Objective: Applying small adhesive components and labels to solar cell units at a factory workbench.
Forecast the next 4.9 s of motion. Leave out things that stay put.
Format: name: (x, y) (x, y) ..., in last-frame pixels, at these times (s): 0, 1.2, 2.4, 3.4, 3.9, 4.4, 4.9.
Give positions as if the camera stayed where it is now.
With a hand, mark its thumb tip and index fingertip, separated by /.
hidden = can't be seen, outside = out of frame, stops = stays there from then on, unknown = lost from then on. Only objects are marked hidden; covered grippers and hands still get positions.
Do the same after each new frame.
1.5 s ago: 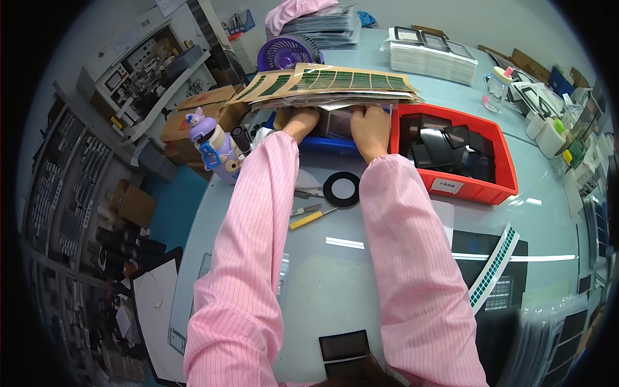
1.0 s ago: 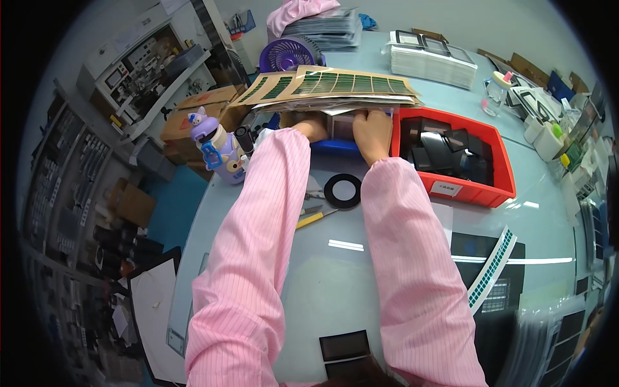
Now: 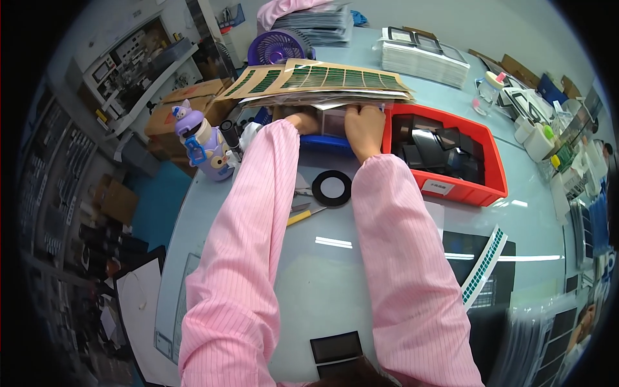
stack of tan sheets with green stickers: (317, 82) (317, 82) (317, 82) (317, 82) (317, 82) (311, 87) (305, 87)
small clear plastic box: (335, 121) (350, 123) (350, 119) (351, 123) (344, 125) hidden hidden
left hand: (320, 117)/(323, 105) (334, 134)/(327, 119) (329, 117)/(331, 99) (327, 125)/(325, 113) (341, 133)/(326, 119) (341, 138)/(327, 137) (340, 140)/(328, 133)
right hand: (355, 101)/(355, 106) (369, 99)/(369, 101) (371, 94)/(372, 98) (371, 96)/(370, 99) (358, 115)/(370, 108) (397, 137)/(386, 100) (392, 110)/(378, 99)

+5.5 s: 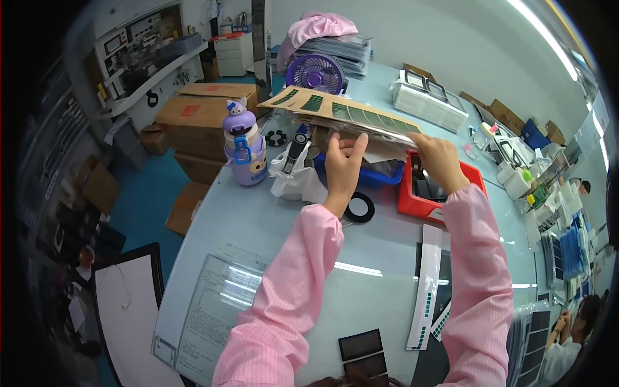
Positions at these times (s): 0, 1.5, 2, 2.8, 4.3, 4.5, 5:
stack of tan sheets with green stickers: (346, 115) (450, 98) (544, 145) (478, 138) (466, 183) stops
white sheet in clear plastic sleeve: hidden hidden hidden (440, 178) (423, 137) (428, 129) (448, 132)
left hand: (365, 138)/(353, 133) (438, 179)/(435, 154) (474, 233)/(488, 164) (450, 210)/(448, 156) (367, 116)/(366, 134) (369, 115)/(368, 136) (410, 179)/(407, 174)
right hand: (420, 149)/(411, 136) (474, 164)/(463, 155) (490, 190)/(476, 177) (509, 209)/(491, 196) (496, 221)/(499, 218) (503, 224)/(523, 219) (464, 162)/(460, 154)

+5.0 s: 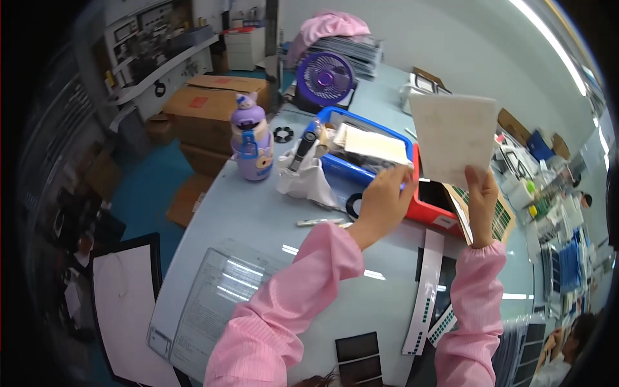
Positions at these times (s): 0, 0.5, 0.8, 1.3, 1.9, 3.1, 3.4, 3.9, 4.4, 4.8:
stack of tan sheets with green stickers: (488, 208) (488, 208) (488, 208) (488, 208) (488, 208) (488, 208) (488, 208) (489, 195) (478, 193) (495, 177)
white sheet in clear plastic sleeve: (453, 138) (371, 139) (364, 142) (371, 142) stops
small amber plastic scraper: hidden hidden hidden (324, 126) (408, 206) (375, 227) (374, 228) (375, 229) (375, 229) (380, 227)
left hand: (413, 183)/(410, 178) (390, 253)/(388, 251) (390, 246)/(388, 244) (400, 250)/(391, 226) (402, 243)/(393, 209) (380, 232)/(383, 226) (383, 233)/(385, 228) (382, 233)/(384, 228) (384, 234)/(385, 228) (388, 233)/(389, 227)
right hand: (467, 168)/(464, 161) (399, 160)/(392, 148) (376, 144)/(376, 137) (331, 129)/(327, 129) (417, 204)/(411, 201) (449, 213)/(458, 196) (497, 244)/(495, 253) (489, 237)/(477, 247) (483, 226)/(482, 222) (506, 219)/(505, 211)

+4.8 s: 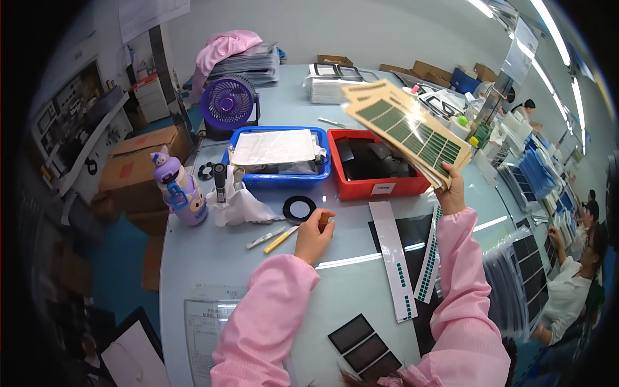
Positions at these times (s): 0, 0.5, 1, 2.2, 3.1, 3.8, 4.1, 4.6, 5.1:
stack of tan sheets with green stickers: (408, 131) (337, 127) (303, 149) (300, 157) (300, 157) hidden hidden hidden hidden
small amber plastic scraper: (323, 220) (324, 222) hidden hidden (389, 321) (397, 348) (393, 351) (395, 351) (390, 331)
left hand: (333, 221)/(331, 216) (332, 224)/(331, 218) (334, 222)/(333, 216) (359, 340)/(371, 314) (353, 332)/(344, 308) (374, 366)/(376, 340) (375, 369)/(381, 343) (375, 367)/(381, 344) (371, 354)/(368, 331)
right hand: (443, 162)/(440, 156) (405, 150)/(395, 144) (363, 154)/(360, 150) (368, 342)/(366, 333) (392, 325)/(389, 313) (398, 352)/(393, 341) (393, 353)/(389, 343) (396, 354)/(391, 345) (391, 338)/(386, 325)

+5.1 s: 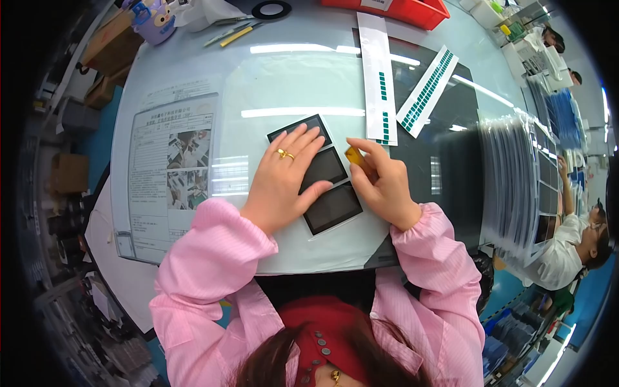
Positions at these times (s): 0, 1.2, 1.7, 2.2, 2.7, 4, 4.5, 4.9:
small amber plastic scraper: (355, 156) (339, 152) (343, 153) (341, 154) (342, 149) (339, 161) (346, 148) (343, 152)
left hand: (324, 184)/(324, 144) (319, 179)/(324, 166) (302, 153)/(300, 128) (297, 145)/(297, 126) (298, 146)/(297, 127) (307, 156)/(304, 136) stops
right hand: (356, 168)/(350, 142) (342, 159)/(333, 136) (344, 162)/(337, 138) (345, 160)/(335, 137) (344, 159)/(336, 137) (353, 164)/(341, 154) (351, 155)/(343, 129) (347, 159)/(335, 137)

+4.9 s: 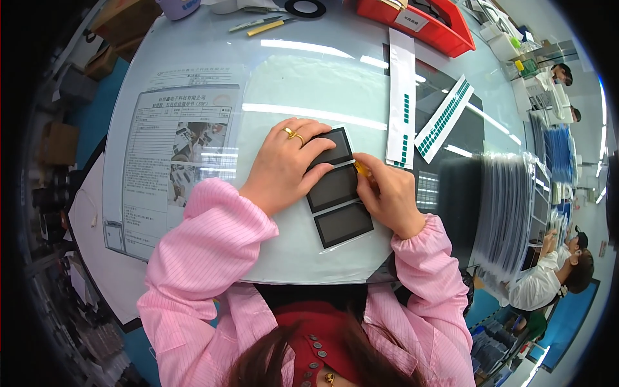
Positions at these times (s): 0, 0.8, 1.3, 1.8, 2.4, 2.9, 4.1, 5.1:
small amber plastic scraper: (362, 168) (363, 166) (356, 111) (358, 113) (356, 112) (357, 113) (351, 132) (358, 119)
left hand: (325, 166)/(329, 147) (327, 165)/(329, 140) (327, 164)/(324, 130) (329, 164)/(324, 132) unknown
right hand: (364, 175)/(357, 153) (368, 172)/(362, 153) (349, 122)/(355, 102) (350, 123)/(356, 101) (350, 122)/(356, 102) (350, 123)/(357, 102) (350, 136)/(346, 118) (358, 125)/(359, 110)

